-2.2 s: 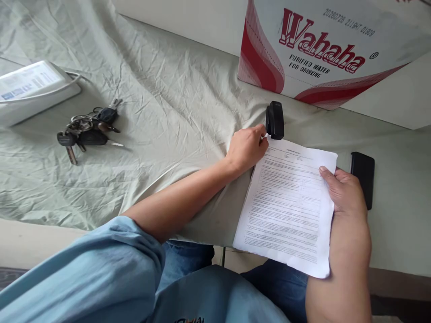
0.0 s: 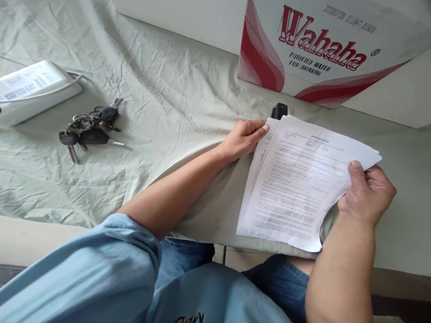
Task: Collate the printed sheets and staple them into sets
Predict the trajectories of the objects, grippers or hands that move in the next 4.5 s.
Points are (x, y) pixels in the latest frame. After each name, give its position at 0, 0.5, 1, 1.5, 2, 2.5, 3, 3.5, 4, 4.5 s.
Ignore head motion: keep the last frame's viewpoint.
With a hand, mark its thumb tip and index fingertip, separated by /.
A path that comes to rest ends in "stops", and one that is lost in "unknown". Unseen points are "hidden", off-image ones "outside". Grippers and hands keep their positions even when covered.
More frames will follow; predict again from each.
stack of printed sheets: (296, 181) (293, 183) (292, 183) (293, 182) (292, 184) (291, 185) (291, 185) (299, 148) (348, 138) (348, 141)
left hand: (283, 124)/(253, 139) (284, 126)/(253, 137) (284, 127)/(253, 139) (283, 125)/(251, 139) (282, 124)/(253, 141) (282, 125)/(252, 140) (284, 126)/(253, 141) (254, 99)/(255, 117) (265, 113)/(257, 116) (278, 135)/(267, 136)
right hand: (349, 162)/(353, 162) (339, 160)/(344, 159) (337, 160)/(341, 161) (342, 161)/(350, 164) (346, 162)/(356, 162) (345, 161)/(354, 162) (344, 158)/(350, 162) (330, 182)/(325, 178) (365, 180)/(380, 185) (348, 186)/(372, 166)

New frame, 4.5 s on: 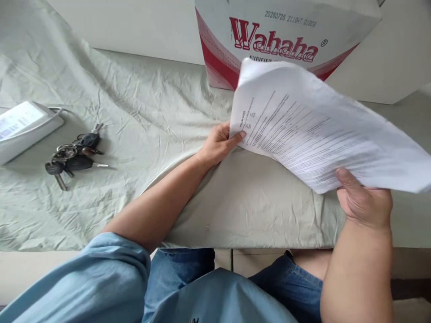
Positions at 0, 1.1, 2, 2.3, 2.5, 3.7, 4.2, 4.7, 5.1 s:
stack of printed sheets: (317, 127) (276, 203) (281, 195) (280, 196) (274, 203) (280, 176) (276, 180) stops
black stapler: (244, 113) (244, 113) (253, 122) (253, 123) (253, 121) (246, 113) stops
left hand: (251, 133)/(245, 136) (248, 148)/(250, 148) (235, 140)/(263, 131) (234, 142)/(261, 135) (238, 142)/(261, 131) (253, 125)/(234, 142) (252, 125)/(240, 142) (253, 129)/(244, 143) (250, 126)/(243, 143)
right hand: (327, 170)/(348, 147) (294, 167)/(301, 177) (301, 162)/(306, 169) (300, 161)/(305, 168) (298, 169)/(301, 174) (321, 150)/(328, 159) (315, 151)/(320, 157) unknown

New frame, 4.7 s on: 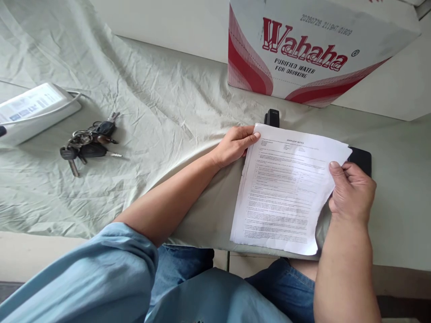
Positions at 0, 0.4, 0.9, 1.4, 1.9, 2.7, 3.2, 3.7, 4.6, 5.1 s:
stack of printed sheets: (285, 188) (284, 187) (286, 187) (284, 187) (283, 186) (287, 184) (285, 185) (283, 176) (347, 123) (328, 154)
left hand: (273, 134)/(258, 146) (270, 131)/(258, 146) (272, 133)/(245, 145) (271, 129)/(254, 147) (271, 128)/(256, 147) (270, 128)/(253, 147) (272, 131)/(253, 147) (263, 120)/(260, 136) (253, 129)/(251, 112) (253, 134)/(249, 126)

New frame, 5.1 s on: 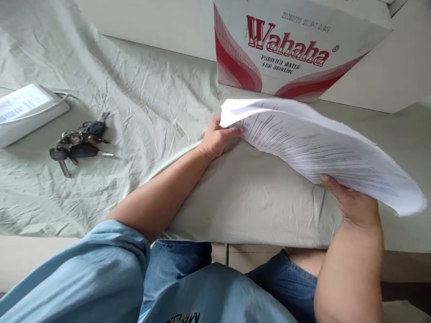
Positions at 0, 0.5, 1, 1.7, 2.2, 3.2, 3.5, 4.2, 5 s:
stack of printed sheets: (317, 146) (318, 132) (302, 195) (279, 204) (274, 200) (278, 196) (277, 213) (282, 188) (286, 180)
black stapler: (259, 111) (259, 111) (259, 111) (259, 111) (259, 111) (262, 122) (264, 109) stops
left hand: (245, 129)/(241, 122) (252, 119)/(248, 130) (263, 136)/(244, 146) (254, 149)/(253, 150) (249, 140)/(250, 140) (240, 137)/(262, 134) (246, 130)/(255, 121) (262, 129)/(241, 138) (261, 128)/(245, 137)

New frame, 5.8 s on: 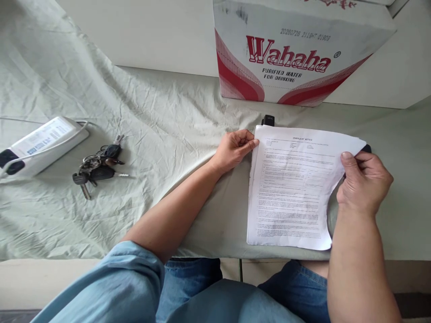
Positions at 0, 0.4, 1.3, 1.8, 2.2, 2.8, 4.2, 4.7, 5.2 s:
stack of printed sheets: (295, 186) (295, 186) (287, 181) (289, 205) (319, 156) (330, 157) (291, 214) (290, 212) (290, 207)
black stapler: (268, 120) (268, 120) (268, 120) (268, 120) (268, 120) (268, 120) (268, 120) (268, 120) (266, 131)
left hand: (270, 142)/(248, 149) (271, 143)/(251, 149) (267, 137)/(248, 144) (262, 128)/(252, 154) (258, 132)/(248, 144) (258, 158)/(252, 148) (260, 160)/(257, 157) (251, 148)/(251, 141) (251, 148)/(269, 142)
right hand: (339, 153)/(348, 156) (342, 150)/(353, 155) (317, 163)/(321, 157) (310, 181)/(309, 181) (417, 166)/(349, 162) (338, 180)/(356, 167) (309, 172)/(318, 180) (308, 169)/(317, 176) (310, 168)/(319, 174)

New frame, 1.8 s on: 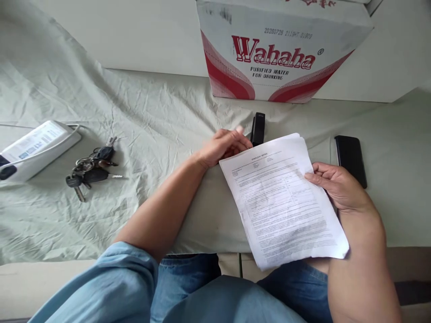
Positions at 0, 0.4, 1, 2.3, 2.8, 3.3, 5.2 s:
stack of printed sheets: (281, 199) (307, 150) (318, 151) (284, 208) (283, 206) (284, 202) (283, 181)
black stapler: (258, 128) (258, 128) (258, 128) (258, 128) (258, 128) (257, 128) (257, 117)
left hand: (251, 125)/(244, 151) (247, 129)/(240, 142) (250, 155)/(245, 145) (252, 157)/(249, 155) (244, 146)/(243, 138) (245, 145)/(262, 139) (259, 137)/(233, 147)
right hand: (300, 174)/(301, 176) (397, 156)/(337, 155) (326, 172)/(344, 160) (300, 166)/(310, 174) (300, 164)/(309, 171) (301, 162)/(311, 168) (324, 148)/(331, 149)

